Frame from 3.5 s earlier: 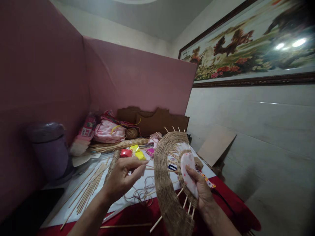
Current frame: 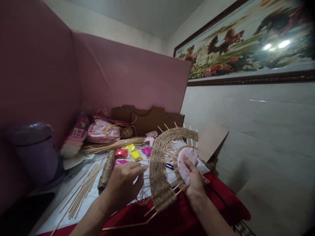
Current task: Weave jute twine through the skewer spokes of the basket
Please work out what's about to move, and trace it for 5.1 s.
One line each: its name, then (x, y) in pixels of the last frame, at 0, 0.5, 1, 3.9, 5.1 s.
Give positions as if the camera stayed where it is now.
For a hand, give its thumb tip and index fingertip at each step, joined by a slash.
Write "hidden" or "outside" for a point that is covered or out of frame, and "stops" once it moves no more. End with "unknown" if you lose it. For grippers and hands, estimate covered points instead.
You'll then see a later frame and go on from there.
fan-shaped jute and skewer basket panel: hidden hidden (171, 165) (175, 145) (183, 141)
left hand: (140, 173)/(148, 175) (140, 173)/(149, 174) (145, 171)/(150, 168) (146, 173)/(154, 170) (143, 176)/(151, 174)

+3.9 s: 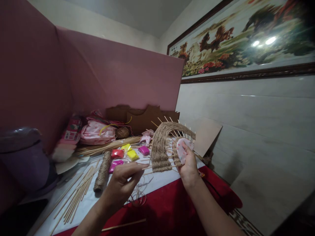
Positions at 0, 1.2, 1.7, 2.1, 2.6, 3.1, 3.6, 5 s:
fan-shaped jute and skewer basket panel: (171, 143) (178, 138) (179, 137) (176, 137) (172, 138) (158, 135) (148, 138) (148, 140)
loose jute twine strand: (139, 193) (142, 192) (146, 188) (147, 185) (146, 186) (139, 189) (129, 195) (129, 195)
left hand: (142, 172)/(149, 169) (139, 175)/(147, 173) (141, 176)/(146, 177) (142, 175)/(147, 179) (144, 173)/(148, 172) (140, 163)/(141, 161) (140, 166)/(140, 168) (119, 158)/(119, 156)
right hand: (181, 143)/(181, 143) (187, 140)/(188, 140) (186, 141)/(188, 140) (184, 142)/(186, 142) (183, 140)/(182, 141) (169, 134)/(168, 135) (157, 134)/(157, 135) (150, 146)/(151, 149)

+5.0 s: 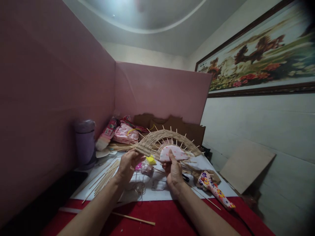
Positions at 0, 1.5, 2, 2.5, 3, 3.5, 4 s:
fan-shaped jute and skewer basket panel: (167, 144) (144, 194) (150, 209) (148, 204) (147, 209) (146, 206) (146, 203)
loose jute twine strand: (142, 186) (142, 186) hidden hidden hidden hidden (165, 174)
right hand: (168, 151)/(169, 155) (153, 163)/(153, 159) (155, 162)/(154, 151) (153, 162)/(155, 164) (154, 162)/(155, 165) (154, 161)/(156, 163) (156, 160)/(157, 163)

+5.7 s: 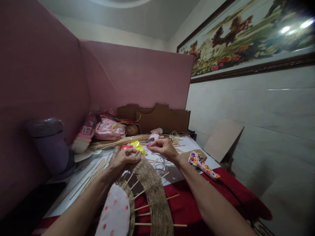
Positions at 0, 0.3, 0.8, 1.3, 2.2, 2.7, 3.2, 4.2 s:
fan-shaped jute and skewer basket panel: (140, 198) (140, 198) (140, 198) (139, 199) (137, 199) (138, 199) (136, 195) (135, 193)
loose jute twine strand: (160, 164) (159, 165) (161, 164) (160, 167) (160, 168) stops
left hand: (142, 159)/(140, 155) (142, 159)/(143, 153) (142, 159)/(142, 154) (142, 160)/(142, 158) (141, 162)/(143, 159) (139, 162)/(139, 159) (137, 159)/(138, 155) (133, 153)/(136, 147)
right hand: (149, 149)/(149, 149) (147, 152)/(151, 154) (148, 150)/(152, 151) (149, 161)/(148, 159) (149, 162)/(147, 160) (148, 159)/(147, 158) (149, 158)/(151, 158) (149, 161)/(148, 161)

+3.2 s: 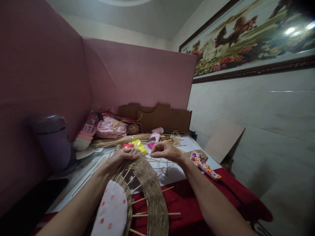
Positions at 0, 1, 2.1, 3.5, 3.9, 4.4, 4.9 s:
fan-shaped jute and skewer basket panel: (138, 193) (137, 191) (135, 188) (134, 181) stops
left hand: (139, 158)/(140, 154) (134, 152)/(138, 146) (128, 149)/(130, 143) (115, 142)/(117, 136) (115, 142)/(118, 135) (117, 143)/(119, 136) (117, 143)/(119, 138)

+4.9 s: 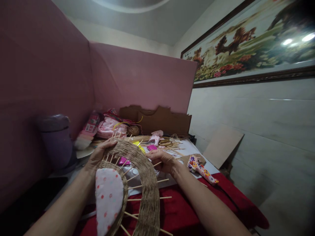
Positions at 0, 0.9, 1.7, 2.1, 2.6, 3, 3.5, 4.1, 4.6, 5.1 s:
fan-shaped jute and skewer basket panel: (133, 184) (135, 187) (141, 180) (141, 177) (137, 180) (135, 177) (131, 174) (130, 177) (127, 175) (127, 173)
loose jute twine strand: (157, 172) (157, 170) (161, 173) (164, 174) (161, 175) (159, 171) (160, 167) (163, 168) (155, 169) (155, 168)
left hand: (118, 144)/(120, 139) (126, 142)/(126, 139) (142, 163)/(147, 155) (140, 160)/(143, 143) (139, 158)/(145, 146) (138, 154)/(142, 144) (132, 149)/(135, 140) (130, 153)/(136, 143) (130, 148)/(133, 141) (129, 148)/(132, 138)

